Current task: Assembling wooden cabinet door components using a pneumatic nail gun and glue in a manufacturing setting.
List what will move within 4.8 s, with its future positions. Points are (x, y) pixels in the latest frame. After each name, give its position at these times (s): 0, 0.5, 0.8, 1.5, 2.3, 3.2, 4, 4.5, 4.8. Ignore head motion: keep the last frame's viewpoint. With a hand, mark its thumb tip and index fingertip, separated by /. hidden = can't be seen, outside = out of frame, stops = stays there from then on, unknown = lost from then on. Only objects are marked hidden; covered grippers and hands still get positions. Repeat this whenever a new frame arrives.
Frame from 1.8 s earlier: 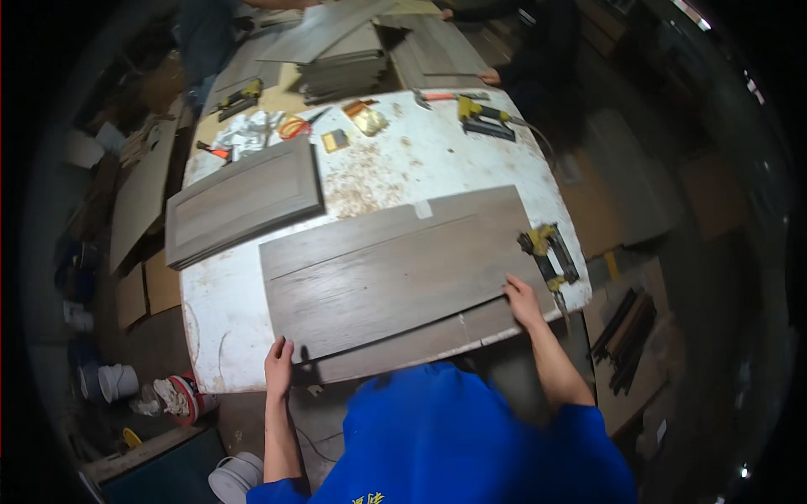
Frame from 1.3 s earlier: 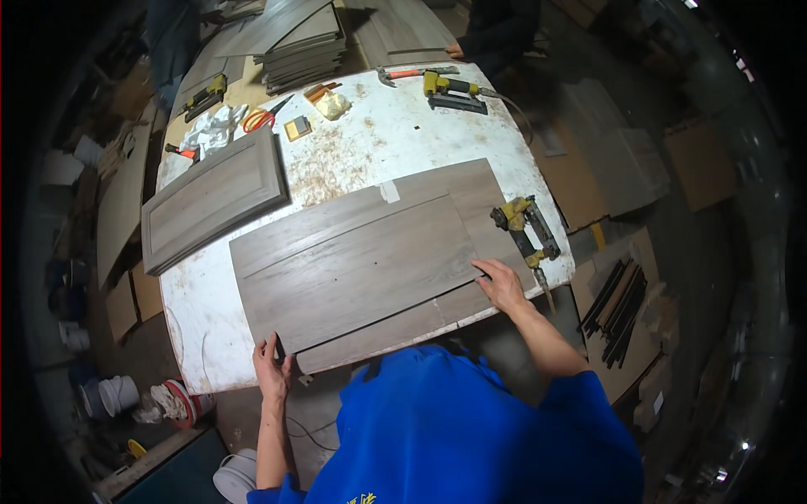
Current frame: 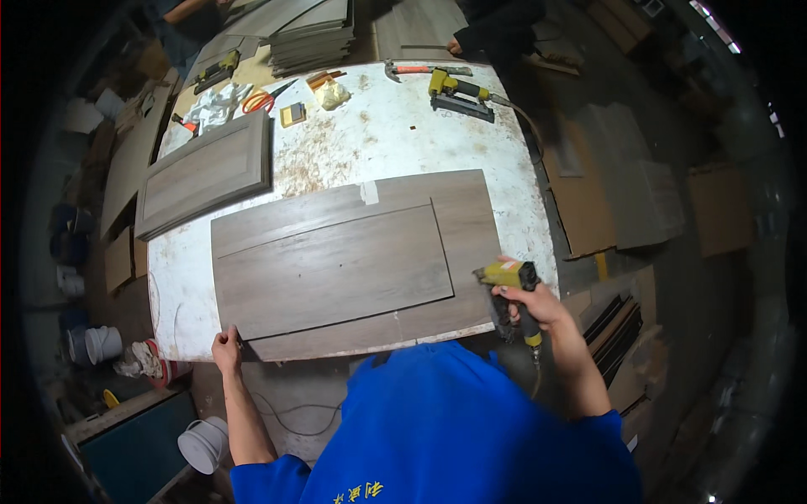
thin grey wooden panel: (334, 268) (337, 272) (337, 271) (338, 269) (296, 285) (282, 277) (286, 271) (296, 279) (286, 278)
yellow pneumatic nail gun: (513, 292) (479, 300) (479, 304) (471, 319) (229, 349) (218, 344) (222, 323) (205, 272) (206, 262)
left hand: (231, 325)/(234, 336) (237, 331)/(239, 338) (237, 333)/(239, 340) (238, 329)/(240, 336) (251, 337)/(245, 320) (252, 337)/(250, 339) (251, 327)/(251, 324) (246, 272)/(242, 266) (245, 272)/(239, 268)
right hand: (503, 293)/(500, 260) (467, 304)/(462, 272) (469, 307)/(467, 273) (464, 319)/(466, 281) (254, 352)/(248, 317) (243, 342)/(240, 309) (242, 318)/(251, 275) (222, 270)/(232, 240) (223, 262)/(231, 238)

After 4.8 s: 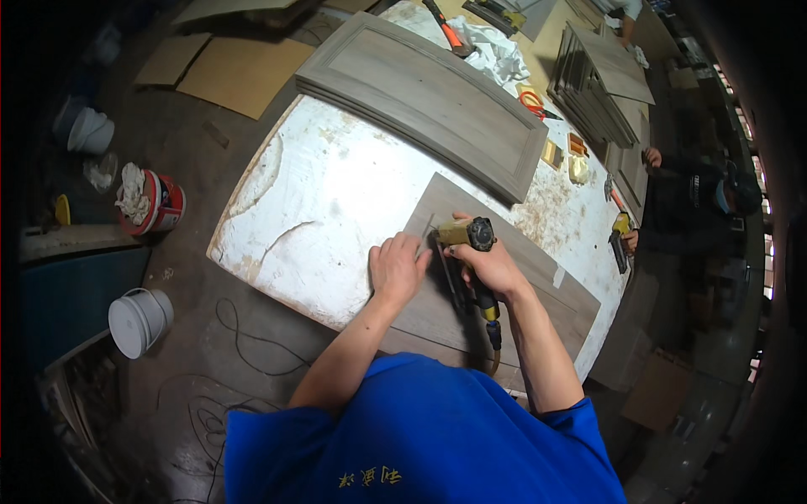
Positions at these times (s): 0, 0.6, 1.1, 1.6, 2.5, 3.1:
thin grey wooden panel: (489, 306) (484, 303) (483, 305) (480, 304) (453, 301) (446, 300)
yellow pneumatic nail gun: (468, 256) (478, 246) (480, 246) (501, 300) (586, 333) (589, 327)
left hand: (426, 253)/(419, 242) (425, 254)/(418, 244) (425, 254)/(418, 244) (420, 259)/(412, 237) (360, 324)/(378, 291) (353, 328)/(371, 293)
right hand: (455, 252)/(455, 218) (472, 240)/(472, 209) (473, 241)/(471, 210) (492, 297)/(497, 256) (586, 326)/(587, 306) (587, 323)/(587, 299)

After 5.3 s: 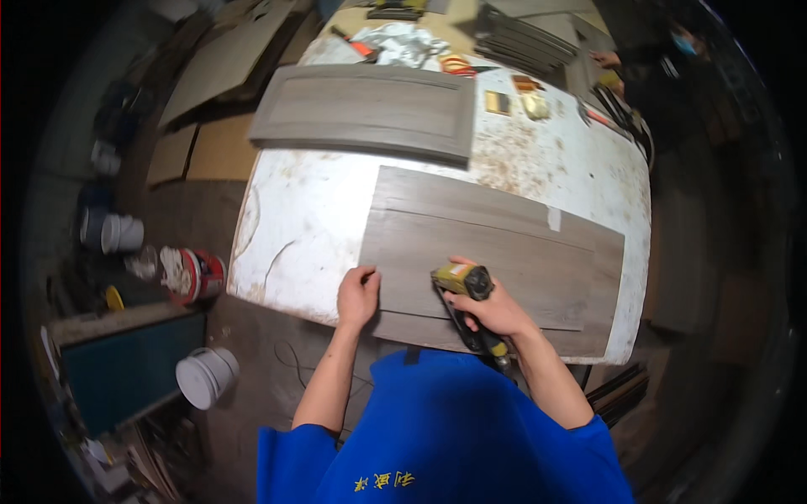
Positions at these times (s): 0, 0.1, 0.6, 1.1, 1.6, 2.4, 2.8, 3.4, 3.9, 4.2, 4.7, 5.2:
yellow pneumatic nail gun: (465, 297) (429, 290) (403, 281) (524, 290) (572, 292) (538, 286) (549, 281) (547, 279) (574, 275) (581, 309) (572, 334) (561, 325)
copper-colored nail strip: hidden hidden hidden hidden hidden hidden (521, 83) (527, 84) (555, 226) (559, 262) (558, 302) (560, 295)
left hand: (377, 275)/(372, 272) (378, 277)/(374, 276) (382, 277)/(377, 282) (482, 320)/(473, 259) (483, 335)/(491, 279) (481, 116)/(476, 112) (515, 86)/(511, 79) (531, 89)/(524, 96) (554, 227)/(559, 221) (554, 263)/(559, 258) (545, 294)/(554, 288) (547, 281)/(555, 252)
right hand: (451, 302)/(449, 264) (410, 295)/(409, 257) (383, 282)/(392, 247) (588, 304)/(556, 249) (618, 310)/(596, 266) (576, 286)/(561, 259) (577, 285)/(567, 260) (581, 294)/(561, 263) (612, 309)/(597, 252) (617, 344)/(609, 280) (609, 368)/(606, 306) (601, 352)/(594, 299)

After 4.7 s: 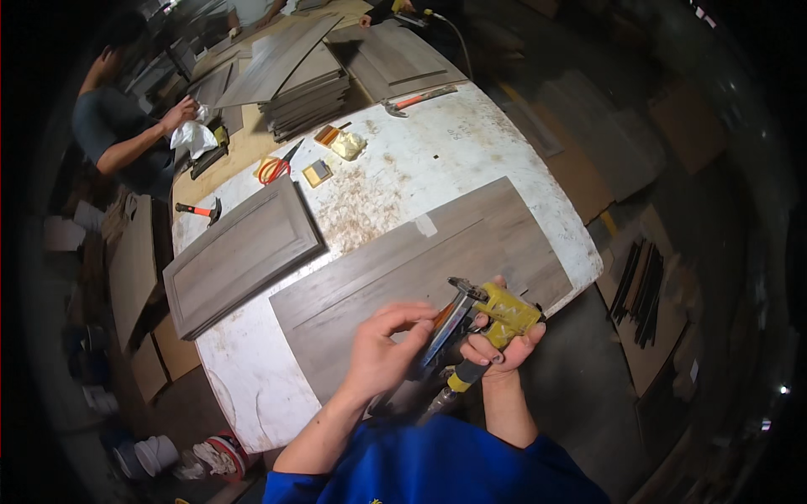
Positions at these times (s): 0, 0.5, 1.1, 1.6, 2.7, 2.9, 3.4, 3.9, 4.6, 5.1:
thin grey wooden panel: (406, 300) (406, 300) (406, 300) (413, 298) (414, 315) (410, 313) (409, 319) (410, 321) (409, 320) (405, 313)
yellow pneumatic nail gun: (485, 328) (481, 320) (407, 318) (341, 367) (531, 290) (535, 258) (517, 232) (505, 218) (532, 241) (537, 265)
copper-colored nail strip: (443, 318) (460, 297) hidden hidden hidden hidden hidden hidden hidden hidden
left hand: (425, 322)/(431, 310) (418, 310)/(413, 278) (350, 359)/(336, 348) (346, 377)/(336, 377) (320, 365)/(319, 374) (314, 368)/(315, 384) (310, 374)/(314, 395) stops
right hand: (549, 327)/(501, 279) (539, 313)/(494, 276) (421, 323)/(404, 268) (330, 377)/(318, 349) (517, 286)/(518, 259) (523, 254)/(520, 233) (504, 231)/(494, 211) (494, 217)/(481, 201) (521, 239)/(511, 218) (524, 267)/(514, 244)

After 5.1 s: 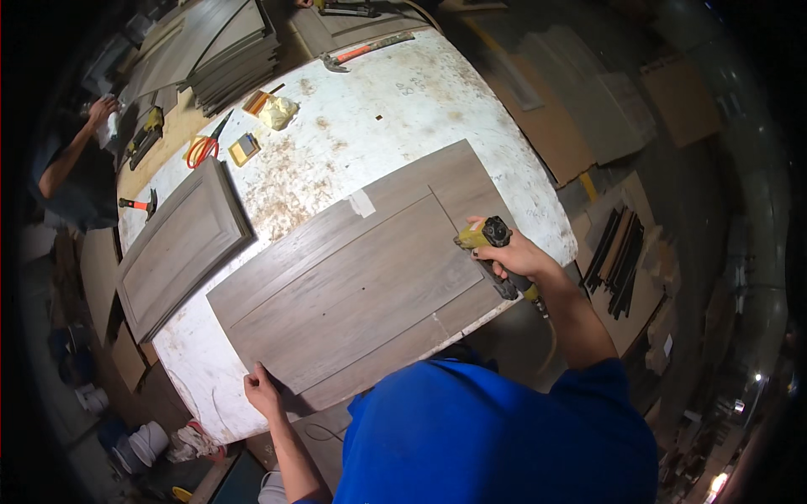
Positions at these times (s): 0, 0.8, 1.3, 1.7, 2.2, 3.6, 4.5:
thin grey wooden panel: (353, 290) (354, 292) (353, 291) (353, 293) (351, 291) (297, 333) (286, 339)
yellow pneumatic nail gun: (494, 252) (511, 280) (509, 283) (509, 290) (503, 300) (313, 399) (311, 402)
left hand: (256, 363)/(262, 382) (257, 358)/(264, 377) (257, 357)/(263, 376) (256, 358)/(263, 375) (257, 357)/(262, 376) (303, 396)/(289, 390) (302, 393)/(292, 389)
right hand: (477, 255)/(469, 224) (499, 279)/(496, 248) (498, 282)/(496, 251) (495, 287)/(494, 256) (492, 299)/(490, 268) (314, 420)/(297, 382) (316, 419)/(293, 382)

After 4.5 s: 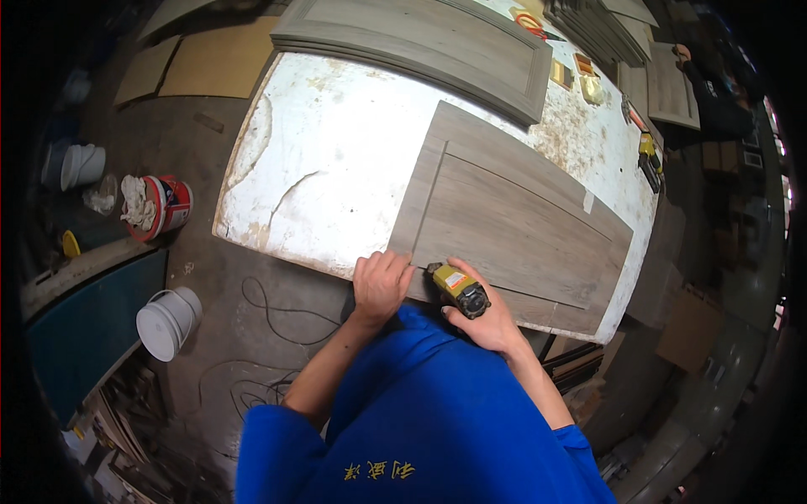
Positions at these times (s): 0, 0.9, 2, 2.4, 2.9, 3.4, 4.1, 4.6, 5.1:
yellow pneumatic nail gun: (462, 294) (457, 279) (502, 178) (499, 178) (488, 188) (539, 234) (578, 230) (558, 290) (538, 325)
left hand: (413, 270)/(410, 258) (409, 271)/(406, 267) (438, 209)/(429, 200) (438, 209)/(429, 200) (439, 207)/(429, 199) (434, 206)/(429, 197) (426, 206)/(421, 196) (425, 204)/(416, 197) (425, 198)/(415, 191)
right hand: (449, 312)/(453, 259) (446, 297)/(450, 241) (489, 170)/(492, 144) (487, 170)/(490, 144) (472, 180)/(476, 152) (528, 225)/(537, 194) (580, 216)/(579, 199) (556, 286)/(565, 258) (533, 320)/(544, 295)

